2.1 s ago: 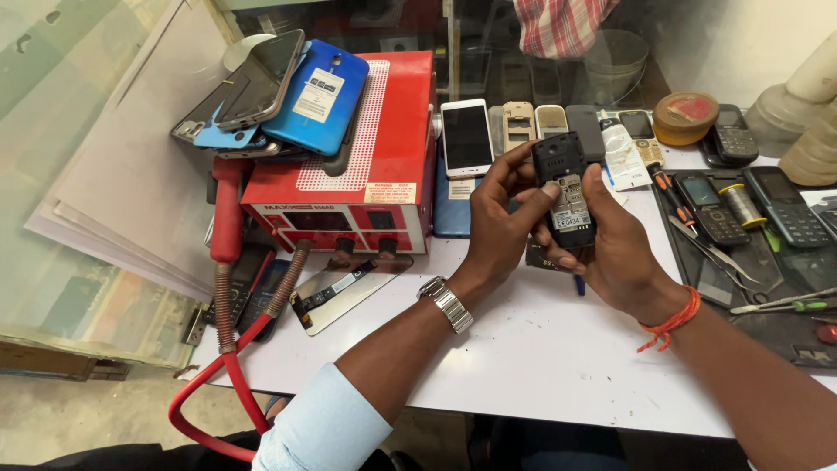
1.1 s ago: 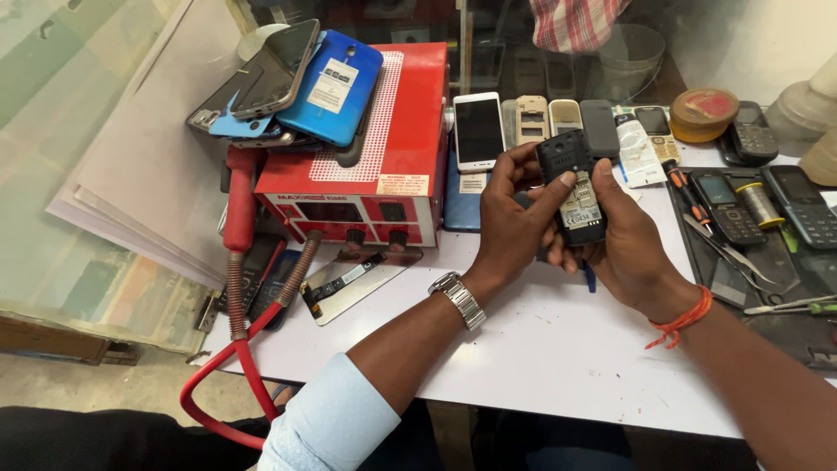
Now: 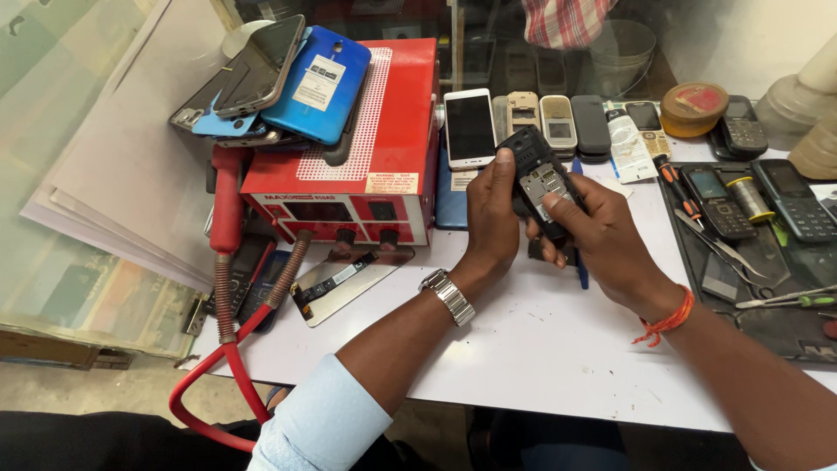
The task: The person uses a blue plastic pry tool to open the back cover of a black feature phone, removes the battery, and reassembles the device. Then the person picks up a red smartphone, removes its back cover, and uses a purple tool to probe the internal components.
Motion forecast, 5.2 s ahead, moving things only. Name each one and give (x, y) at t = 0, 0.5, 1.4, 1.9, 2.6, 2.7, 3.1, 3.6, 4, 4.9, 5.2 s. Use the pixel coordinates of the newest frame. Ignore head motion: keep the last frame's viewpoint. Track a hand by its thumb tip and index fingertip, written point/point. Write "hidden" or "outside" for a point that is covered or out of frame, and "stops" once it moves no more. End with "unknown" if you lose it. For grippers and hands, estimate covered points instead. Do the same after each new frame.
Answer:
black Nokia feature phone: (543, 183) (541, 183) (542, 183) (555, 179) (564, 199) (568, 204) (570, 207) (571, 212) (579, 226) (588, 217) (586, 217)
left hand: (501, 150)/(541, 177) (497, 148)/(536, 181) (490, 150)/(555, 163) (515, 169)/(564, 178) (539, 197)/(581, 175) (547, 199)/(576, 178) (570, 221)/(557, 173) (563, 230)/(553, 168) (556, 228)/(550, 168) (564, 244)/(550, 163) (564, 244)/(550, 161)
right hand: (550, 197)/(534, 202) (547, 198)/(529, 201) (583, 173)/(534, 173) (598, 165)/(543, 184) (627, 174)/(556, 220) (632, 180)/(557, 231) (578, 247)/(549, 238) (587, 244)/(539, 250) (614, 236)/(551, 257) (629, 220)/(546, 249) (628, 222)/(545, 249)

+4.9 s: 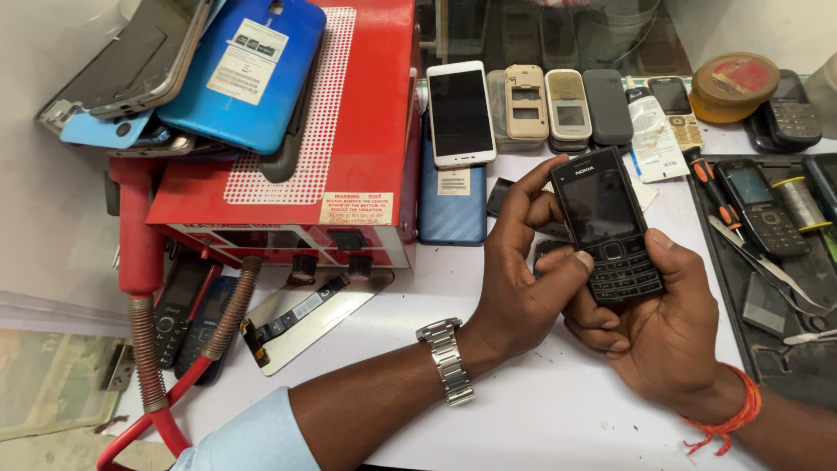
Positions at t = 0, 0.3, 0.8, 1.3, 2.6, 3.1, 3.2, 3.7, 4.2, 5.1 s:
black Nokia feature phone: (605, 228) (604, 227) (602, 221) (594, 218) (595, 217) (572, 205) (572, 204) (585, 214) (614, 223) (617, 216)
left hand: (577, 261)/(561, 159) (576, 261)/(561, 157) (571, 256)/(554, 154) (568, 253)/(549, 147) (570, 235)/(552, 141) (556, 224)/(566, 120) (555, 221)/(568, 117) (577, 230)/(589, 132) (601, 243)/(594, 139) (601, 236)/(600, 156)
right hand: (656, 230)/(553, 262) (654, 233)/(552, 262) (648, 224)/(548, 255) (641, 225)/(544, 252) (636, 215)/(590, 278) (593, 225)/(558, 238) (587, 229)/(555, 234) (601, 246)/(607, 171) (625, 244)/(609, 152) (641, 211)/(617, 153)

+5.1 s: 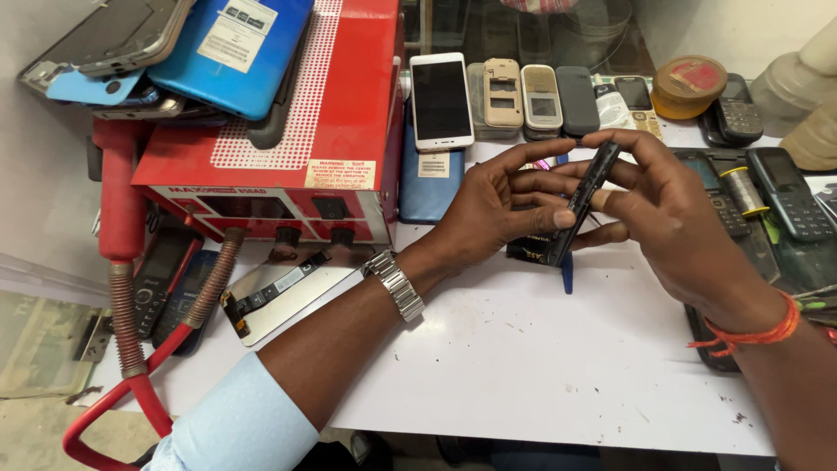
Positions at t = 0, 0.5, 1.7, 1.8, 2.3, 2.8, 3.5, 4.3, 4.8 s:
black Nokia feature phone: (585, 201) (586, 205) (581, 204) (580, 205) (584, 207) (584, 203) (584, 205) (580, 204) (494, 147)
left hand: (569, 219)/(570, 146) (574, 224)/(574, 150) (569, 255)/(582, 139) (565, 255)/(582, 140) (565, 265)/(586, 140) (566, 257)/(582, 141) (566, 257)/(583, 142) (565, 253)/(575, 141) (509, 188)/(488, 111)
right hand: (606, 196)/(585, 143) (615, 180)/(582, 148) (598, 186)/(581, 159) (598, 186)/(581, 160) (597, 190)/(578, 161) (597, 192)/(579, 165) (597, 186)/(578, 165) (590, 187)/(577, 159) (703, 108)/(716, 97)

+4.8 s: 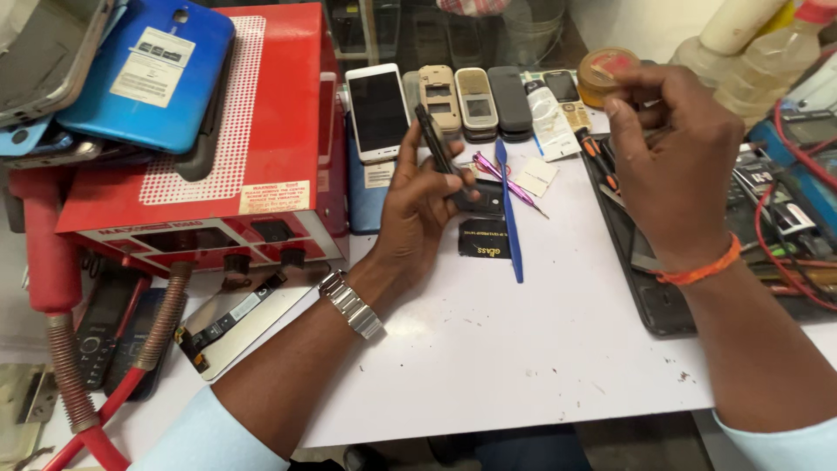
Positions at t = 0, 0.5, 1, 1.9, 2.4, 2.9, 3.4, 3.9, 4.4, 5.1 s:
black Nokia feature phone: (438, 150) (435, 168) (485, 196) (516, 205) (517, 206) (517, 205) (518, 208) (513, 208) stops
left hand: (455, 189)/(429, 116) (417, 143)/(457, 152) (470, 166)/(513, 149) (521, 211)/(519, 180) (522, 208)/(522, 183) (527, 213)/(523, 180) (522, 213)/(518, 186) (518, 213)/(515, 188) (479, 190)/(510, 188) (478, 185)/(512, 181)
right hand: (618, 96)/(628, 85) (497, 242)/(501, 207) (503, 259)/(513, 229) (554, 188)/(534, 162) (557, 186)/(533, 162) (559, 190)/(534, 165) (552, 187)/(530, 167) (542, 194)/(527, 166) (517, 217)/(514, 165) (511, 231)/(513, 160)

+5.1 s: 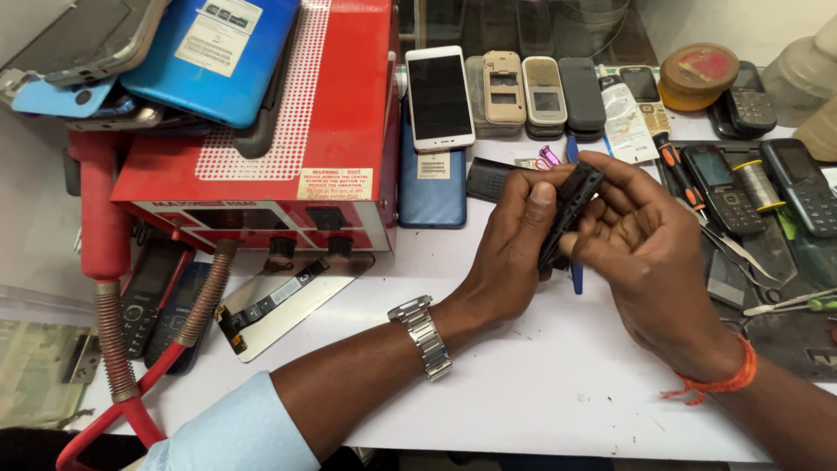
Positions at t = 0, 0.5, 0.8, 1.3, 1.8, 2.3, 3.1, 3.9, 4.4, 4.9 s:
black Nokia feature phone: (570, 216) (566, 214) (566, 214) (489, 157) (473, 149) (513, 189) (493, 107) (517, 153) (513, 152) (522, 136)
black phone back cover: (492, 181) (492, 181) (492, 181) (492, 181) (492, 181) hidden hidden (545, 190) (535, 161) (525, 147)
left hand: (542, 186)/(574, 185) (537, 182)/(572, 183) (537, 182)/(574, 183) (507, 158)/(494, 136) (479, 154)/(488, 129) (486, 159)/(532, 168) (497, 120)/(500, 88) (503, 106)/(541, 129) (505, 113)/(501, 105) (511, 117)/(500, 68)
right hand: (568, 239)/(578, 162) (561, 245)/(574, 159) (578, 225)/(581, 158) (654, 168)/(691, 116) (638, 166)/(640, 131) (555, 241)/(538, 196) (569, 190)/(572, 179) (577, 172)/(565, 151) (538, 135)/(541, 111) (533, 150)/(536, 114)

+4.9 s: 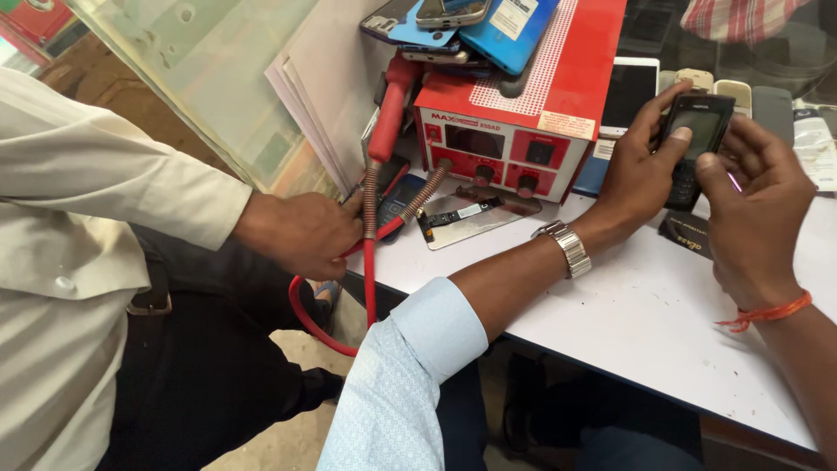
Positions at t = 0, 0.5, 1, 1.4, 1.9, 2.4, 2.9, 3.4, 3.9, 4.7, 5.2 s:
black Nokia feature phone: (693, 148) (668, 150) (687, 180) (657, 177) (646, 156) (665, 165) (659, 160) outside outside outside outside
black phone back cover: (698, 154) (695, 132) (724, 135) (715, 129) (647, 150) (665, 165) (658, 161) outside hidden hidden hidden
dark blue feature phone: (399, 205) (399, 205) (399, 205) (399, 205) (399, 205) (399, 205) (399, 205) (399, 205) (399, 205) (412, 212) (418, 214)
left hand: (684, 132)/(687, 87) (670, 120)/(656, 87) (679, 142)/(663, 117) (624, 121)/(668, 130) (614, 117)/(662, 106) (648, 111)/(683, 110) (652, 115)/(676, 120) (672, 124)/(672, 109) (724, 154)/(708, 120) (438, 166)/(413, 183) (425, 164)/(396, 174)
right hand: (705, 158)/(716, 129) (688, 160)/(690, 130) (696, 157)/(691, 149) (706, 155)/(703, 126) (647, 182)/(667, 137) (675, 166)/(653, 167) (652, 187)/(630, 184) (831, 158)/outside outside (562, 239)/(554, 224) (541, 243)/(537, 230)

